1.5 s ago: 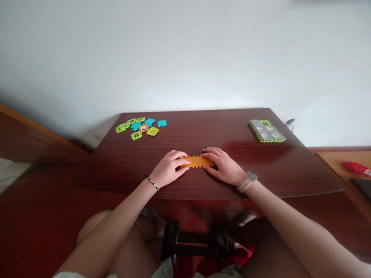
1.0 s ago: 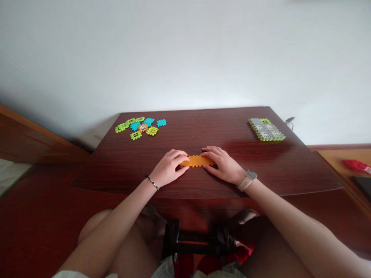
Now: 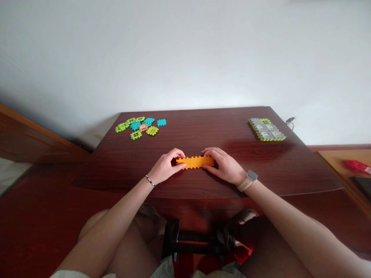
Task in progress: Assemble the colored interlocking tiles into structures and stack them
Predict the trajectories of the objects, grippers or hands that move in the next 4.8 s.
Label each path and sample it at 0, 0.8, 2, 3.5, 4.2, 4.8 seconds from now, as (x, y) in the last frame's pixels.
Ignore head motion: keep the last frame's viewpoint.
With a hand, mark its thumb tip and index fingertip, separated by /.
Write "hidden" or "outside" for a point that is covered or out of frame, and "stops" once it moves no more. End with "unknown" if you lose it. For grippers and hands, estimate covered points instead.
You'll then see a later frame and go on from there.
left hand: (185, 164)/(184, 159) (188, 167)/(189, 169) (191, 166)/(191, 166) (191, 164)/(187, 163) (193, 166)/(187, 167) (193, 166)/(187, 168)
right hand: (204, 166)/(203, 159) (205, 166)/(201, 167) (205, 166)/(203, 165) (204, 166)/(202, 148) stops

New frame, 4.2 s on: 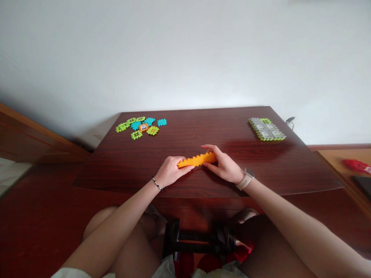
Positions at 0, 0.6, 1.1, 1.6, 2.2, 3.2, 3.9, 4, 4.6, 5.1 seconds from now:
left hand: (193, 166)/(187, 167) (193, 166)/(187, 167) (191, 162)/(189, 162) (191, 163)/(188, 165) (192, 165)/(190, 167) (189, 161)/(192, 155) (190, 164)/(194, 159) (190, 164)/(195, 159) (190, 164)/(195, 160) (166, 143)/(164, 133)
right hand: (206, 164)/(202, 147) (206, 164)/(203, 148) (205, 162)/(204, 154) (203, 164)/(204, 161) (203, 164)/(204, 162) (206, 160)/(203, 153) (205, 161)/(200, 158) stops

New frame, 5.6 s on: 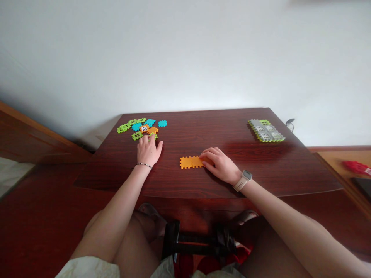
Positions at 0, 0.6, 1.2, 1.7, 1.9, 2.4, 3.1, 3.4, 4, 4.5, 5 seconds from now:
orange square tile: (153, 130) (153, 130) (156, 135) (173, 143) (180, 149) (178, 147) (181, 147) (182, 144) (184, 150) (184, 148) (186, 151)
left hand: (161, 142)/(155, 136) (163, 142)/(159, 135) (163, 143)/(160, 136) (175, 150)/(175, 150) (182, 154)/(181, 149) (179, 152)/(174, 146) (180, 153)/(181, 143) (182, 152)/(178, 141) (183, 151)/(175, 152) (184, 151)/(180, 144) (183, 152)/(185, 147)

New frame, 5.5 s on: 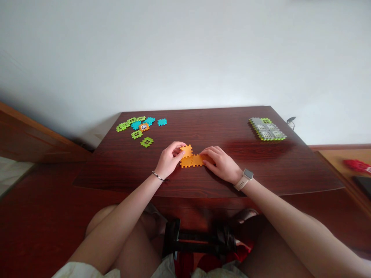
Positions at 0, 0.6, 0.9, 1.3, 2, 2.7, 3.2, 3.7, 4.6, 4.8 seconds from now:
left hand: (184, 152)/(186, 147) (182, 152)/(185, 146) (183, 154)/(186, 147) (184, 154)/(185, 148) (184, 154)/(186, 148) (184, 154)/(186, 149) (188, 172)/(187, 152) (188, 170)/(190, 151) (190, 168)/(194, 156) (191, 168)/(195, 157)

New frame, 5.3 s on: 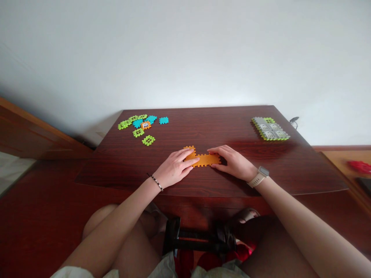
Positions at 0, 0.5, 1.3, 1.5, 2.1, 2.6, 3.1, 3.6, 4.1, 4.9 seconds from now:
orange square tile: (214, 159) (215, 159) (217, 158) (217, 158) (215, 158) (207, 159) (217, 153) (215, 147) (206, 149) (205, 152)
right hand: (212, 165)/(207, 153) (214, 165)/(208, 154) (216, 165)/(210, 154) (216, 165)/(209, 154) (214, 165)/(207, 149) (206, 164)/(200, 152) (213, 154)/(209, 151) (217, 146)/(214, 137) (209, 148)/(207, 144) (209, 150)/(205, 147)

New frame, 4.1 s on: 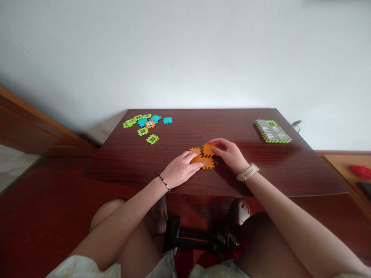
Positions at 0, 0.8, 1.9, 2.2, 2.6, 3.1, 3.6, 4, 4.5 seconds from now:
right hand: (212, 148)/(209, 145) (212, 150)/(208, 147) (212, 152)/(209, 148) (212, 151)/(209, 148) (211, 152)/(208, 148) (210, 153)/(205, 148) (209, 153)/(204, 149) stops

